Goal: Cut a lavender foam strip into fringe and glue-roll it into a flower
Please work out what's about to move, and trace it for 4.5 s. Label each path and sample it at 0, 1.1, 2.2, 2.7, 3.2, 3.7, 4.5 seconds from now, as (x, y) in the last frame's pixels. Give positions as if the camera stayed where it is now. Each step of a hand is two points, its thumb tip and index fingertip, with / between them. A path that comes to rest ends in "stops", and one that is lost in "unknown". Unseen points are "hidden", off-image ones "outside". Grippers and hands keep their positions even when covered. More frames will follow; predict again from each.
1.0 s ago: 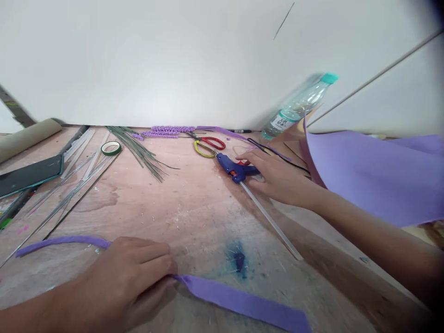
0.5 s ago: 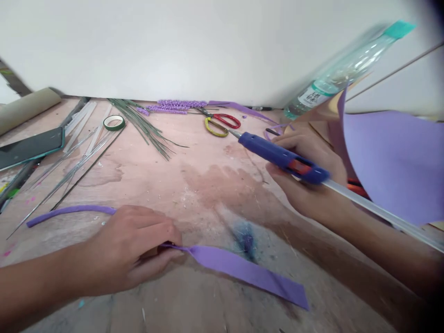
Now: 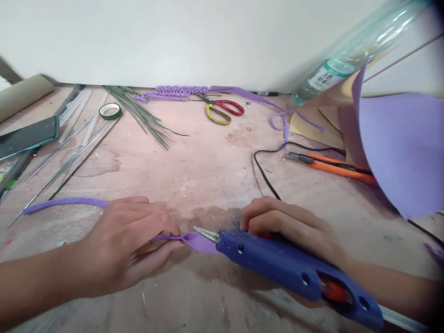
blue hot glue gun: (288, 268) (274, 286) (280, 291) (281, 289) (281, 290) (284, 289) (284, 285)
left hand: (181, 238)/(178, 241) (181, 240)/(180, 245) (174, 243)/(183, 242) (168, 243)/(181, 241) (175, 233)/(178, 241) (181, 232)/(179, 240) (168, 238)/(172, 241)
right hand: (259, 227)/(253, 242) (245, 246)/(242, 248) (251, 244)/(248, 251) (254, 244)/(249, 250) (257, 244)/(252, 250) (256, 244)/(255, 252) (259, 241)/(257, 250)

